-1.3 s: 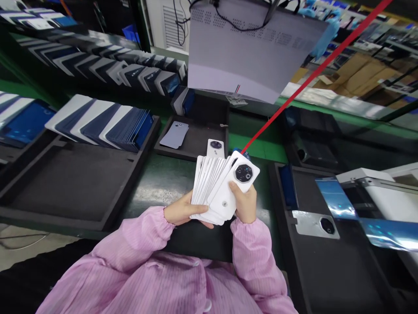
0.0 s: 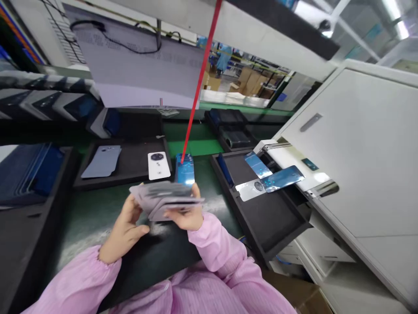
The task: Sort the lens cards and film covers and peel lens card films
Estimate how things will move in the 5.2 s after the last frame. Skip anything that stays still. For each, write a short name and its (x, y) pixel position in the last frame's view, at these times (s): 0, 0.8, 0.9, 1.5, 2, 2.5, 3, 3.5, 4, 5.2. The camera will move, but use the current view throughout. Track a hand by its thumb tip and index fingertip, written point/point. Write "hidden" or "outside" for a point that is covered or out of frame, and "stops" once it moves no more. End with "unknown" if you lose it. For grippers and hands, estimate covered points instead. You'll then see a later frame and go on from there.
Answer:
stack of white phone back covers with blue film: (167, 201) (151, 207) (140, 207) (151, 246) (157, 222) (155, 214) (157, 208) (151, 209) (148, 210) (145, 207)
left hand: (152, 223)/(147, 189) (176, 223)/(152, 198) (166, 215)/(156, 200) (145, 239)/(173, 232) (160, 219)/(158, 205) (155, 212)/(147, 200) (145, 212)/(141, 193) (144, 215)/(144, 198) (139, 211)/(136, 193) (138, 209)/(133, 196)
right hand: (162, 216)/(182, 179) (151, 228)/(153, 220) (150, 237)/(153, 221) (155, 229)/(158, 191) (159, 208)/(163, 186) (157, 206)/(164, 182) (177, 187)/(177, 184) (164, 198)/(162, 191) (167, 198)/(167, 191) (169, 194)/(170, 185)

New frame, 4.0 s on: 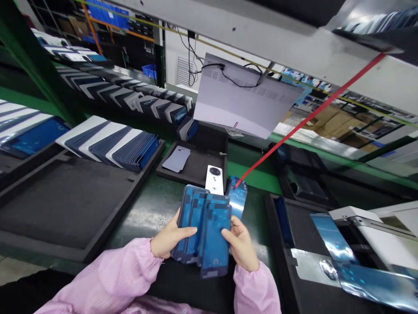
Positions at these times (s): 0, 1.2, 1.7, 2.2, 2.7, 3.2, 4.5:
left hand: (198, 228)/(196, 205) (197, 224)/(191, 206) (194, 222)/(189, 203) (192, 219)/(189, 201) (191, 215)/(189, 202) (186, 211)/(187, 199) (181, 205)/(187, 200)
right hand: (224, 228)/(223, 219) (227, 225)/(227, 214) (220, 228)/(222, 213) (219, 227)/(219, 213) (219, 227)/(220, 210) stops

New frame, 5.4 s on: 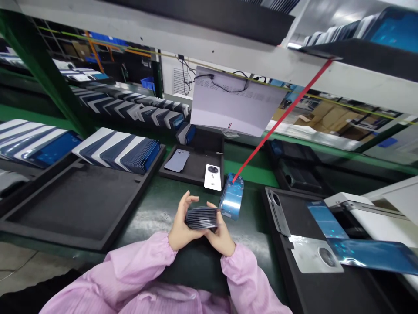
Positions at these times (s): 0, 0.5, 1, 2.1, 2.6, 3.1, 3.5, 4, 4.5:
stack of white phone back covers with blue film: (201, 218) (189, 204) (201, 240) (196, 231) (197, 230) (196, 229) (196, 228) (197, 230) (194, 228)
white phone back cover with black lens: hidden hidden (203, 240) (199, 237) (199, 232) (199, 232) (199, 232) (199, 234) (246, 221)
left hand: (206, 232)/(190, 195) (206, 222)/(197, 198) (204, 229)/(217, 231) (203, 219)/(202, 210) (200, 216)/(200, 209) (200, 215)/(199, 210) (200, 216)/(199, 208) (201, 217)/(200, 209) (196, 212)/(195, 205)
right hand: (200, 229)/(207, 205) (194, 229)/(192, 224) (211, 216)/(213, 204) (211, 220)/(207, 221) (206, 228)/(204, 222) (206, 230)/(204, 222) (207, 230)/(204, 223) (208, 222)/(211, 206) (257, 211)/(263, 206)

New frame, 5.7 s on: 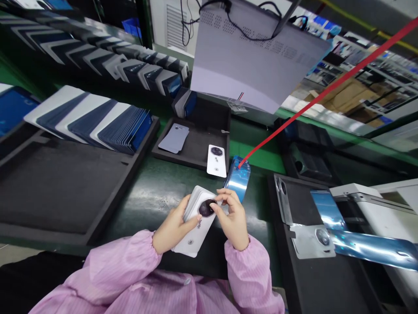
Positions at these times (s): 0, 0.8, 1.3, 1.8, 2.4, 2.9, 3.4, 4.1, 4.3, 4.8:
stack of white phone back covers with blue film: (195, 222) (196, 221) (195, 224) (193, 221) (193, 222) (193, 220) (188, 229) (194, 225) (194, 224) (192, 222)
white phone back cover with black lens: (198, 222) (198, 222) (197, 225) (196, 222) (196, 222) (196, 221) (210, 224) (282, 200) stops
white phone back cover with black lens: hidden hidden hidden hidden hidden hidden (188, 225) (191, 228) (192, 227) (190, 216)
left hand: (200, 215)/(199, 196) (200, 217)/(198, 195) (200, 211)/(197, 196) (196, 204)/(194, 195) (197, 206)/(194, 195) (196, 206)/(195, 194) (200, 211)/(197, 197) (199, 215)/(196, 197) (200, 218)/(198, 198) (196, 206)/(194, 194)
right hand: (214, 203)/(215, 201) (215, 204)/(216, 201) (211, 210)/(207, 214) (200, 223)/(201, 217) (200, 225)/(195, 220) (200, 225)/(194, 222) (218, 204)/(230, 188) (220, 205)/(221, 201) (212, 203)/(215, 204) (201, 224)/(200, 222)

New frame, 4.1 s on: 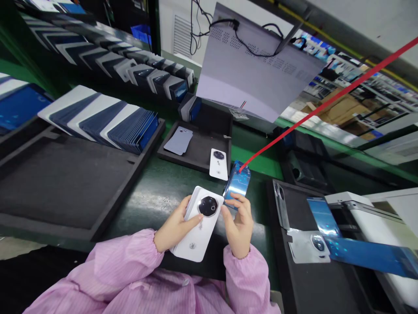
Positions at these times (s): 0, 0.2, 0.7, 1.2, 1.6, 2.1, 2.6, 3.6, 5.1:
white phone back cover with black lens: (200, 224) (200, 223) (200, 213) (204, 209) (205, 210) (203, 221) (235, 224) (277, 200) (277, 200)
right hand: (223, 206)/(224, 202) (216, 204)/(218, 205) (205, 223)/(205, 220) (205, 227)/(203, 222) (206, 225)/(203, 222) (212, 210)/(217, 197) (246, 205)/(252, 198) (208, 217)/(204, 221) (210, 211)/(216, 197)

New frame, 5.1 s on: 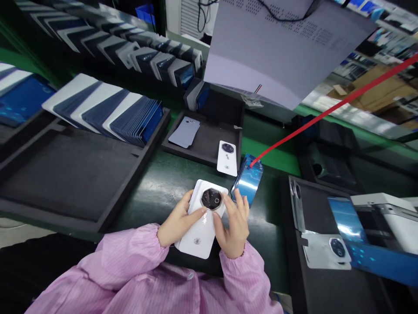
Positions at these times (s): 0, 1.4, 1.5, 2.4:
white phone back cover with black lens: (204, 220) (297, 206) stops
right hand: (216, 211)/(224, 197) (221, 202)/(221, 205) (217, 210)/(215, 214) (209, 222)/(206, 224)

